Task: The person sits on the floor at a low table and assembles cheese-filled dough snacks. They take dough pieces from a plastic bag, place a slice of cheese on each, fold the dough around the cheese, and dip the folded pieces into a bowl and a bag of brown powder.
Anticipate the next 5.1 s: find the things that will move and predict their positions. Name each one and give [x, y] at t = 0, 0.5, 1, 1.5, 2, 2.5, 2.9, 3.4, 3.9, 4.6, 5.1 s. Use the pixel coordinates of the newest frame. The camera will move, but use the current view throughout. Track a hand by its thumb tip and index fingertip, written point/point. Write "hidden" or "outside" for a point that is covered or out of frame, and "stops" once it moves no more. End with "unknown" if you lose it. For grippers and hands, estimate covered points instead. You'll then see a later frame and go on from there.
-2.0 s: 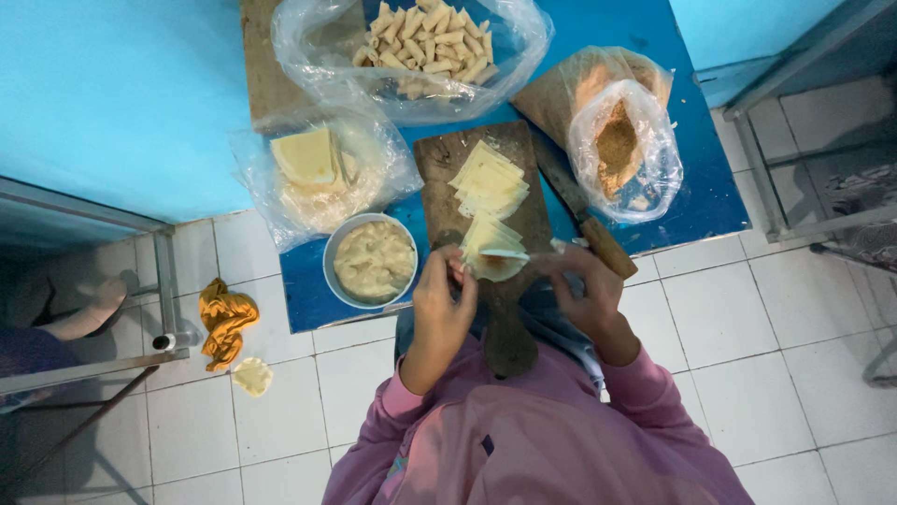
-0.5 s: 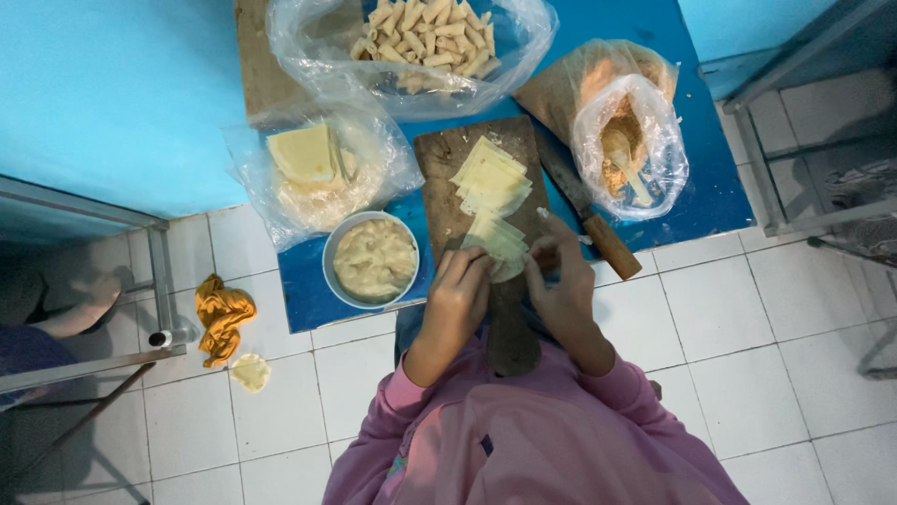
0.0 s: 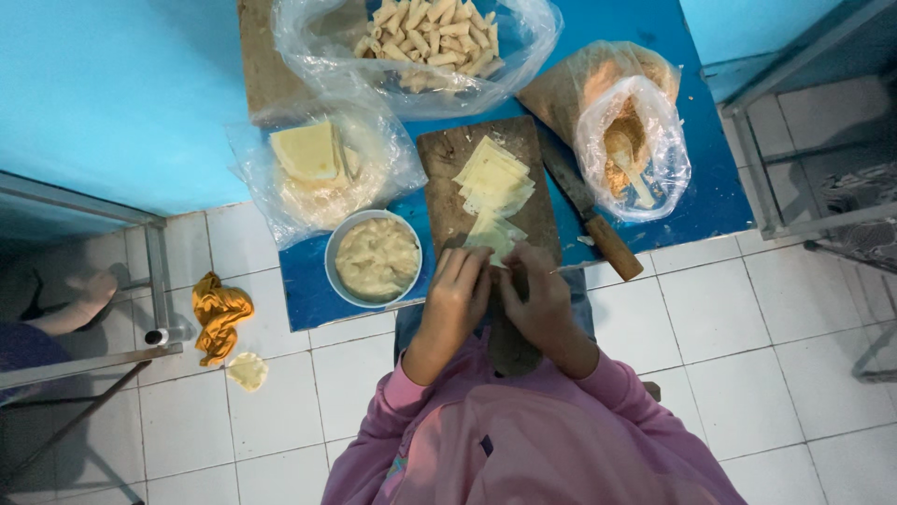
thin dough wrapper: [495, 245] [494, 246] [490, 247] [489, 245] [490, 242] [484, 235] [484, 230] [501, 229] hidden hidden hidden
left hand: [484, 271]/[488, 252] [496, 291]/[490, 263] [481, 267]/[485, 254] [482, 272]/[485, 257] [479, 257]/[485, 248] [480, 252]/[479, 240] [476, 235]/[477, 216] [498, 253]/[488, 217] [497, 261]/[476, 224] [480, 257]/[465, 239] [483, 253]/[478, 238]
right hand: [501, 271]/[516, 239] [511, 276]/[505, 254] [505, 260]/[504, 221] [504, 260]/[503, 225] [506, 251]/[498, 216] [500, 249]/[488, 218] [496, 242]/[490, 212] [516, 237]/[526, 183] [529, 244]/[512, 173] [623, 180]/[642, 149] [635, 166]/[652, 136]

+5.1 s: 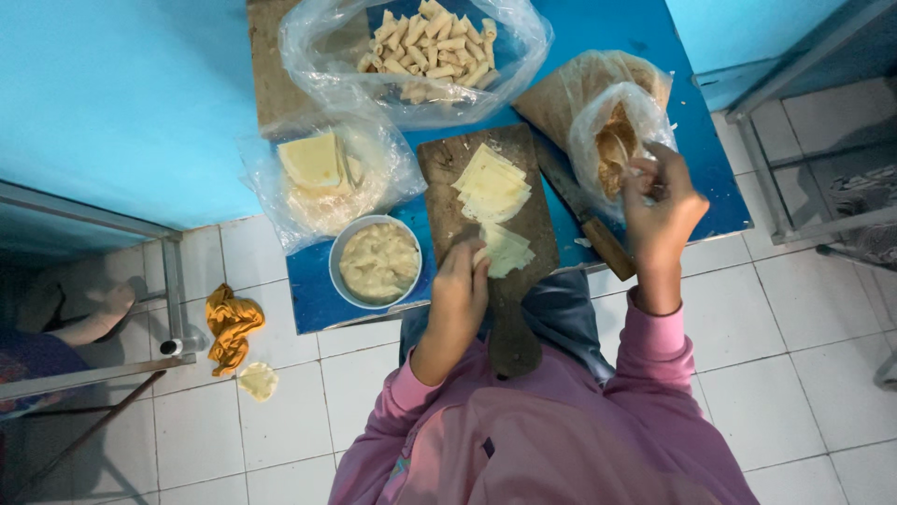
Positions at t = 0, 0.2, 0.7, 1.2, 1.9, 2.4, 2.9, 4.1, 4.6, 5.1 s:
small plastic spoon: [626, 160] [631, 155] [646, 164] [531, 253] [518, 259] [519, 266] [534, 250] [636, 176] stops
left hand: [484, 258]/[480, 244] [479, 265]/[480, 251] [476, 278]/[464, 270] [476, 277]/[470, 274] [478, 273]/[471, 267] [478, 274]/[472, 268] [480, 276]/[474, 268] [492, 280]/[497, 266] [495, 282]/[498, 260] [503, 286]/[502, 268]
right hand: [633, 171]/[648, 141] [646, 162]/[657, 137] [688, 170]/[712, 144] [579, 244]/[584, 222] [561, 269]/[573, 250] [558, 273]/[559, 262] [585, 264]/[617, 247] [530, 268]/[543, 223] [512, 276]/[516, 248] [517, 282]/[512, 253]

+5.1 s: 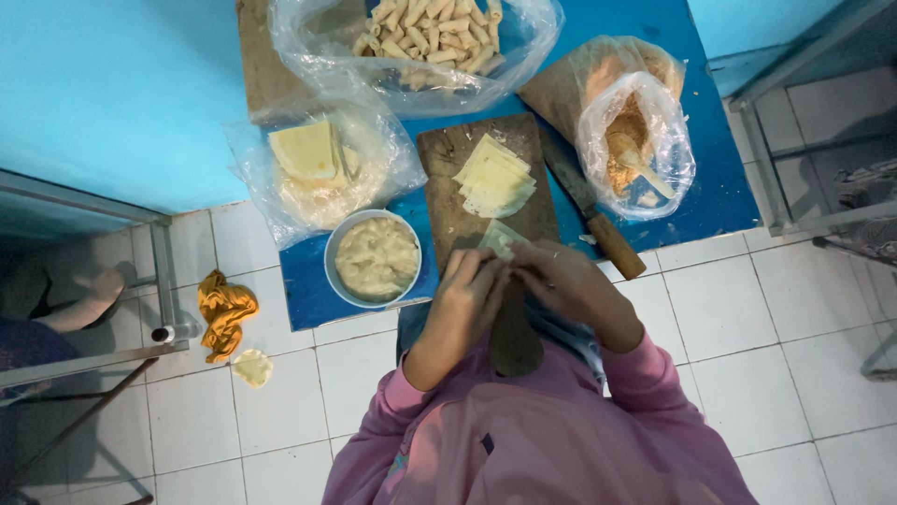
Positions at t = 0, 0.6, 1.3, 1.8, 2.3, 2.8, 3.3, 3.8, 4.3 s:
thin dough wrapper: [500, 243] [499, 239] [497, 237] [496, 237] [495, 236] [491, 231] [487, 225] [511, 237] hidden
left hand: [503, 281]/[502, 262] [493, 265]/[497, 252] [494, 267]/[497, 256] [490, 254]/[494, 247] [488, 249]/[490, 239] [486, 243]/[486, 232] [482, 245]/[475, 212] [514, 256]/[491, 211] [493, 273]/[473, 223]
right hand: [517, 275]/[513, 247] [516, 259]/[513, 221] [513, 258]/[504, 214] [513, 259]/[500, 220] [506, 249]/[497, 222] [503, 242]/[493, 215] [502, 231]/[489, 205] [529, 246]/[532, 194] [538, 231]/[521, 169]

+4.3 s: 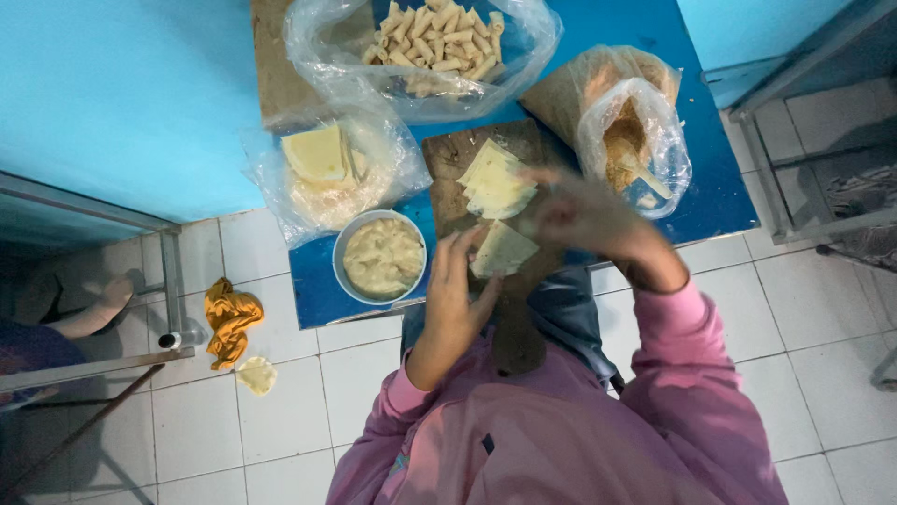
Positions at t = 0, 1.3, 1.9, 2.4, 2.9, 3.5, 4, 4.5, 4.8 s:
small plastic spoon: [642, 173] [631, 155] [649, 184] [529, 245] [525, 248] [527, 245] [663, 170] [636, 175] [636, 175]
left hand: [497, 275]/[477, 226] [484, 266]/[483, 255] [479, 268]/[475, 249] [481, 265]/[480, 246] [481, 270]/[485, 251] [482, 274]/[492, 251] [486, 268]/[485, 244] [496, 268]/[497, 257] [499, 274]/[500, 262]
right hand: [540, 235]/[523, 175] [651, 166]/[665, 144] [699, 194]/[724, 179] [573, 251]/[588, 232] [573, 261]/[587, 244] [575, 255]/[592, 236] [699, 187]/[730, 165] [531, 263]/[543, 227] [532, 259]/[542, 220]

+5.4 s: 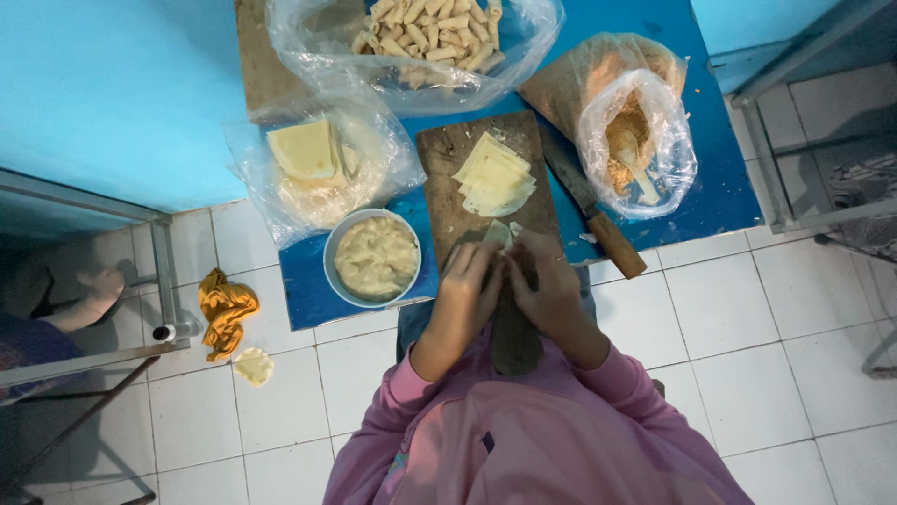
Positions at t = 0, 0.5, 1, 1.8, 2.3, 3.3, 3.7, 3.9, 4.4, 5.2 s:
left hand: [497, 268]/[497, 248] [505, 275]/[499, 260] [502, 282]/[504, 260] [501, 265]/[499, 256] [495, 257]/[494, 247] [493, 240]/[496, 233] [493, 239]/[492, 231] [490, 250]/[490, 236] [491, 228]/[486, 216] [514, 253]/[491, 212]
right hand: [512, 262]/[521, 234] [520, 272]/[515, 249] [523, 272]/[515, 245] [513, 265]/[517, 236] [511, 267]/[511, 236] [514, 246]/[515, 223] [507, 250]/[502, 217] [508, 247]/[500, 214] [509, 239]/[507, 211] [525, 253]/[528, 198]

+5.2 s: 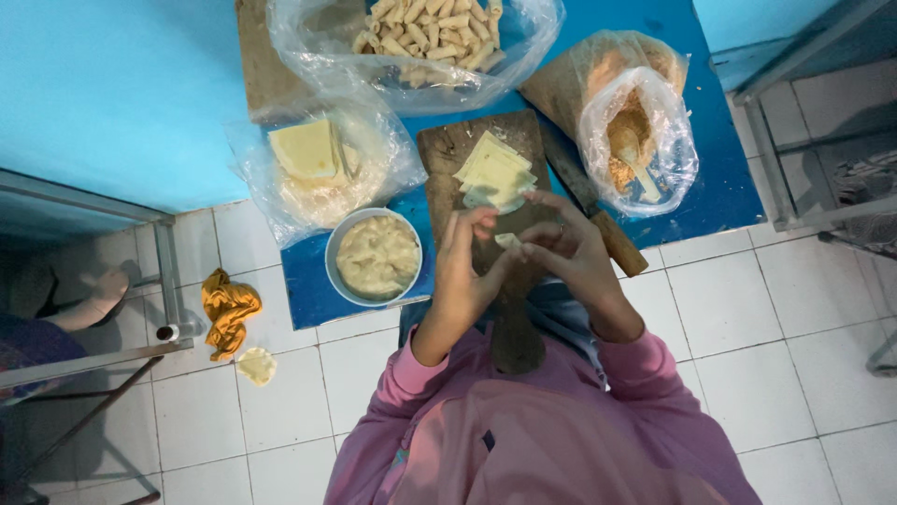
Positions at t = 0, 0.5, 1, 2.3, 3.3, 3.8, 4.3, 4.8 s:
small plastic spoon: [639, 168] [639, 168] hidden [643, 148] [517, 243] [514, 253] [635, 169] [635, 169]
stack of thin dough wrappers: [496, 173] [496, 173] [504, 167] [493, 232] stops
thin dough wrapper: [509, 243] [537, 234] hidden hidden hidden hidden hidden hidden
left hand: [515, 252]/[492, 210] [490, 203]/[463, 172] [484, 180]/[469, 160] [471, 261]/[456, 231] [472, 262]/[456, 234] [470, 262]/[451, 235] [479, 258]/[478, 239] [488, 272]/[483, 242]
right hand: [527, 251]/[530, 197] [535, 229]/[519, 174] [606, 128]/[630, 78] [676, 149]/[700, 125] [557, 251]/[575, 230] [560, 269]/[572, 265] [630, 191]/[668, 162] [517, 262]/[545, 216]

